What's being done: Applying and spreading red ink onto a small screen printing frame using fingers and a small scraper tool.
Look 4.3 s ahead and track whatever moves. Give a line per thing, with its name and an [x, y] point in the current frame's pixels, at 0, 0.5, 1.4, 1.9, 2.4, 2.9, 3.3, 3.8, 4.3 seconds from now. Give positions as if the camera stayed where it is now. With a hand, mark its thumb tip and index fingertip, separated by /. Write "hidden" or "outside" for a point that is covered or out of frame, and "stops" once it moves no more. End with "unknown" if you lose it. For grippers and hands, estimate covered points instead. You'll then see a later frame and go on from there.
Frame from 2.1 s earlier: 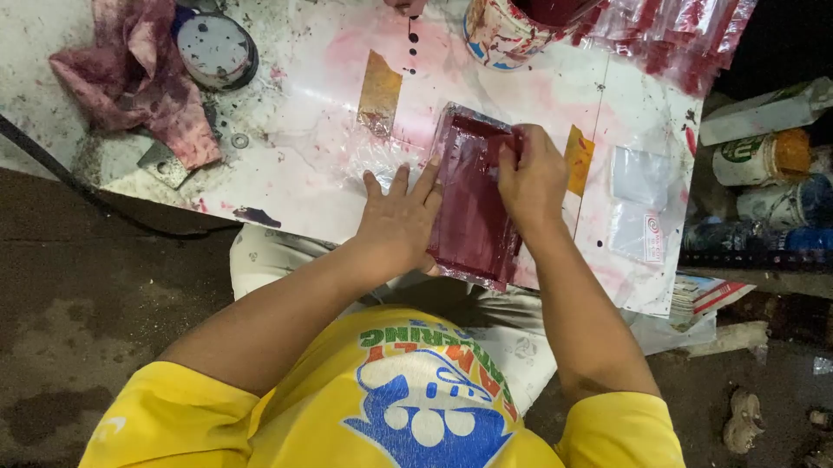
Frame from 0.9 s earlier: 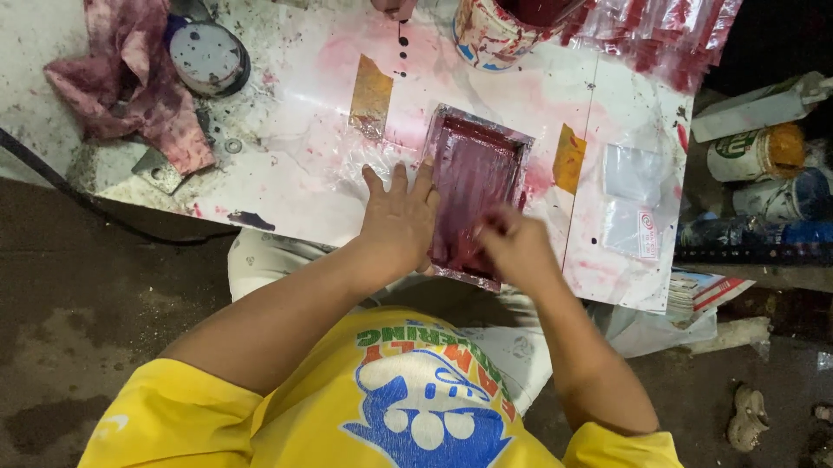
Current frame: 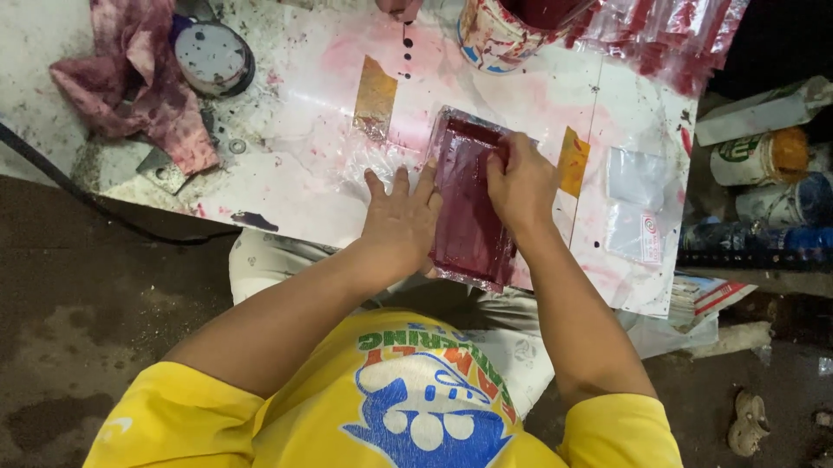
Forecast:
small red-stained scraper: [492, 155] [493, 140] [462, 256] [484, 200] [491, 149] [491, 147] [491, 142] [466, 234] [486, 181]
right hand: [495, 158]/[503, 145] [500, 140]/[501, 134] [465, 259]/[465, 255] [494, 196]/[489, 187] [494, 153]/[503, 141] [495, 148]/[504, 143] [502, 139]/[506, 132] [476, 231]/[482, 234] [495, 177]/[503, 169]

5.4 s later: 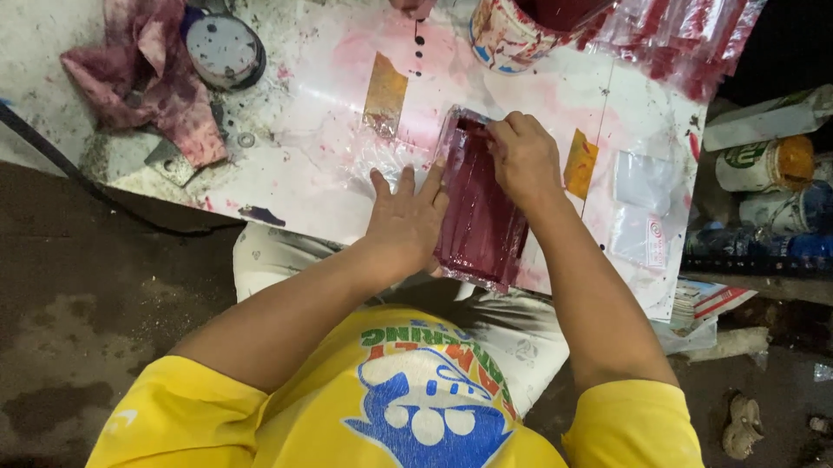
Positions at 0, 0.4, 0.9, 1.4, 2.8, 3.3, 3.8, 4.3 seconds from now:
small red-stained scraper: [483, 135] [468, 264] [503, 172] [497, 158] [492, 201] [496, 157] [479, 136] [446, 229]
left hand: [435, 272]/[442, 194] [438, 275]/[441, 194] [437, 277]/[440, 195] [437, 276]/[441, 195] [436, 277]/[439, 196] [437, 275]/[441, 195] [436, 274]/[443, 190] [434, 275]/[448, 168]
right hand: [493, 139]/[493, 136] [473, 265]/[471, 266] [513, 167]/[521, 154] [502, 159]/[508, 144] [498, 184]/[502, 179] [500, 161]/[510, 148] [483, 138]/[488, 133] [449, 234]/[454, 235]

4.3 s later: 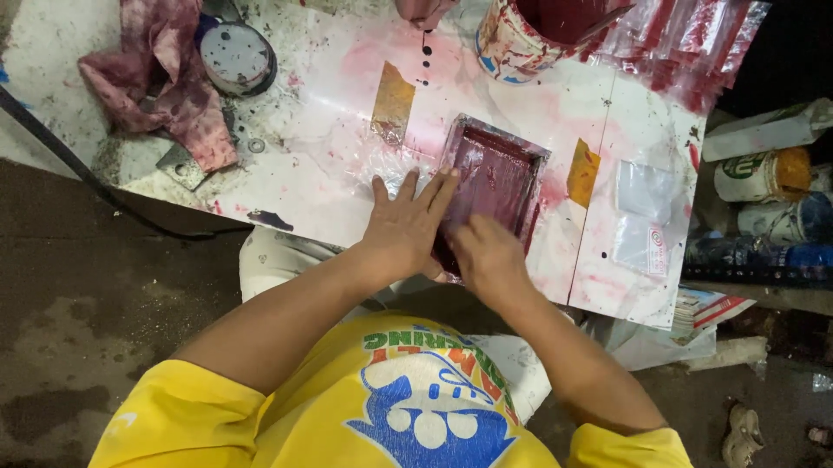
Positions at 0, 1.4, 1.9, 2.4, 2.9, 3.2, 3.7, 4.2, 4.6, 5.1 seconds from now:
small red-stained scraper: [450, 234] [470, 263] [506, 167] [504, 167] [495, 159] [472, 268] [500, 159] [472, 270] [500, 181] [477, 235]
left hand: [439, 280]/[454, 174] [441, 280]/[448, 191] stops
right hand: [453, 239]/[458, 240] [476, 258]/[482, 255] [511, 165]/[519, 153] [509, 166]/[519, 158] [501, 165]/[504, 162] [477, 277]/[474, 275] [508, 159]/[511, 154] [478, 279]/[475, 276] [509, 176]/[516, 170] [483, 241]/[487, 239]

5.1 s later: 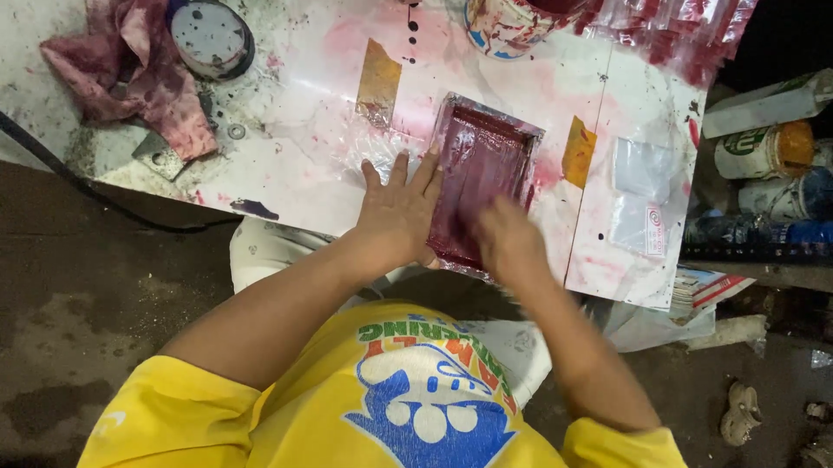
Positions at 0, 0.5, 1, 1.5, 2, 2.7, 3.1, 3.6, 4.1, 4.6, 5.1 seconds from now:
small red-stained scraper: [471, 221] [499, 179] [496, 153] [497, 137] [495, 137] [468, 256] [501, 163] [495, 152] [490, 132] [461, 262] [465, 242]
right hand: [477, 226]/[482, 225] [510, 173]/[513, 167] [503, 150]/[513, 139] [505, 141]/[509, 131] [503, 129]/[501, 130] [467, 260]/[473, 255] [509, 159]/[518, 146] [495, 156]/[507, 145] [498, 135]/[500, 129] [466, 267]/[463, 267] [468, 239]/[478, 237]

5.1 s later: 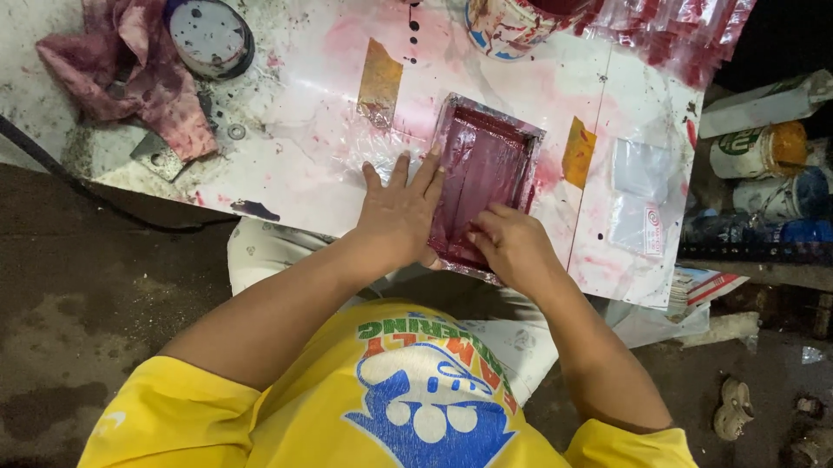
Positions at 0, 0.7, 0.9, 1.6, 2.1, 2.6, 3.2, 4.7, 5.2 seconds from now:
small red-stained scraper: [466, 241] [474, 233] [500, 176] [509, 139] [492, 146] [473, 252] [504, 146] [463, 259] [468, 261]
right hand: [469, 238]/[479, 236] [479, 219]/[474, 214] [509, 167]/[509, 152] [515, 142]/[523, 126] [497, 150]/[500, 146] [476, 258]/[478, 249] [503, 150]/[511, 139] [463, 263]/[468, 265] [451, 289]/[460, 255]

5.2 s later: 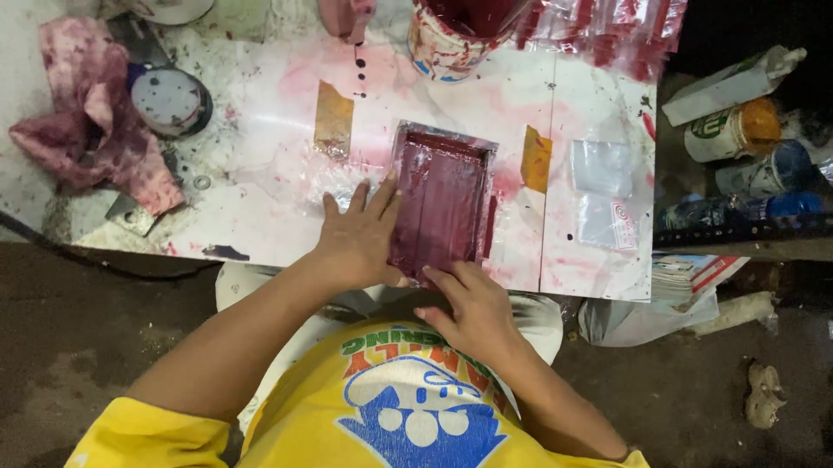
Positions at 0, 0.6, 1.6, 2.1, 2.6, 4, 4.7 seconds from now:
small screen printing frame with red ink: [439, 208] [439, 207] [440, 208] [439, 208] [440, 213] [380, 203] [385, 204]
small red-stained scraper: [433, 277] [435, 278] [435, 278] [434, 279] [426, 282] [370, 281] [379, 279]
left hand: [406, 286]/[398, 198] [386, 224]/[374, 197] [405, 230]/[378, 225] [401, 221]/[379, 218] [393, 216]/[375, 217] [331, 212]/[313, 211] [339, 214]/[321, 216]
right hand: [420, 306]/[426, 272] [517, 237]/[514, 229] [504, 246]/[503, 242] [501, 248]/[503, 243] [504, 245]/[502, 241] [518, 243]/[520, 236] [517, 241]/[519, 241]

